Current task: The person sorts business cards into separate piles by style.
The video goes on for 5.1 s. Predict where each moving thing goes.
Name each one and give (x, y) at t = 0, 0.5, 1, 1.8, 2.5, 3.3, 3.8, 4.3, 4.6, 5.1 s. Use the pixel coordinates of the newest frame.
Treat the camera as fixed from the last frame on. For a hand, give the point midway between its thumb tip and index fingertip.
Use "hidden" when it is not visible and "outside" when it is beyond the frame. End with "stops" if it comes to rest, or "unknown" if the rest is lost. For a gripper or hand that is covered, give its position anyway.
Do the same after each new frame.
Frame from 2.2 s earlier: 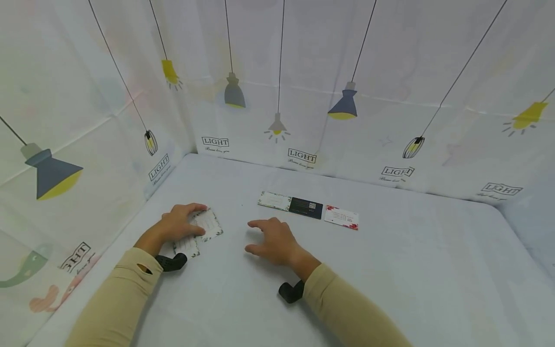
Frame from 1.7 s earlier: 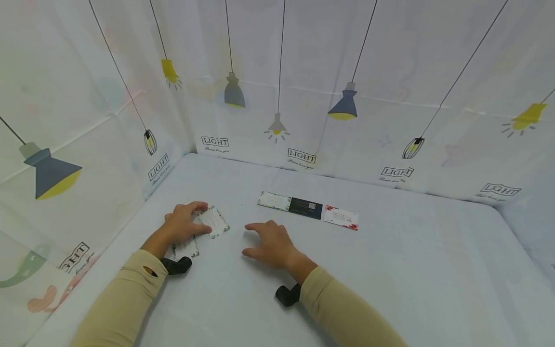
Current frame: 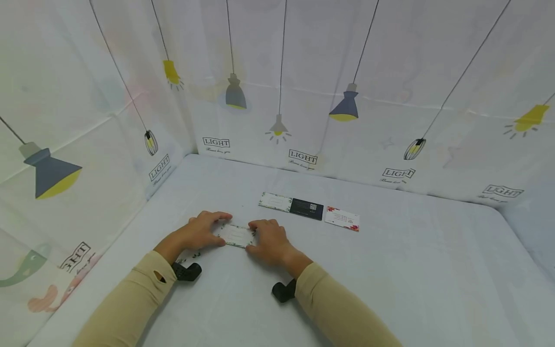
white business card with green floral border: (236, 235) (242, 230) (256, 212) (273, 201) stops
left hand: (237, 229) (241, 226) (252, 206) (268, 195) (271, 197) (272, 197) (271, 197) (269, 197) (262, 204) (242, 218)
right hand: (255, 233) (263, 227) (277, 213) (292, 202) (293, 202) (294, 201) (295, 201) (290, 202) (281, 210) (260, 229)

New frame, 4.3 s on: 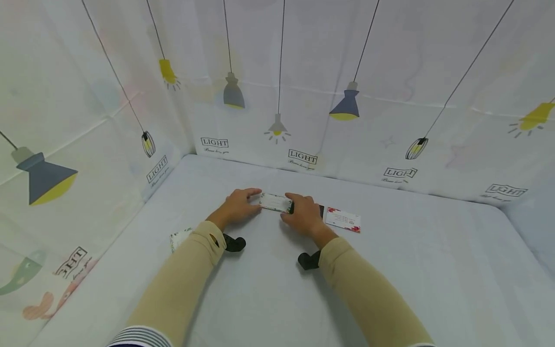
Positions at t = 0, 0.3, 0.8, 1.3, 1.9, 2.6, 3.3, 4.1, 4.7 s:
white business card with green floral border: (179, 239) (179, 239) (179, 239) (179, 239) (187, 249) (214, 254) (229, 252) stops
left hand: (269, 198) (261, 206) (241, 220) (212, 235) (200, 238) (225, 239) (225, 243) (230, 244) (232, 247)
right hand: (290, 203) (280, 211) (259, 232) (230, 253) (221, 258) (230, 248) (253, 234) (247, 247) (248, 246)

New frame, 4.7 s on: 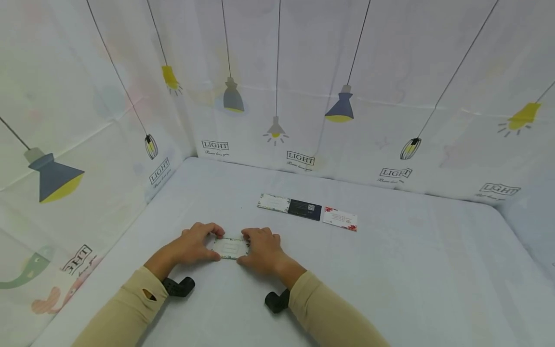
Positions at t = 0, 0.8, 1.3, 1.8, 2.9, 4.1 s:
white business card with green floral border: (231, 248) (239, 238) (256, 215) (272, 204) stops
left hand: (231, 245) (237, 234) (253, 213) (269, 200) (273, 197) (275, 199)
right hand: (247, 244) (256, 234) (274, 215) (288, 204) (291, 201) (292, 202)

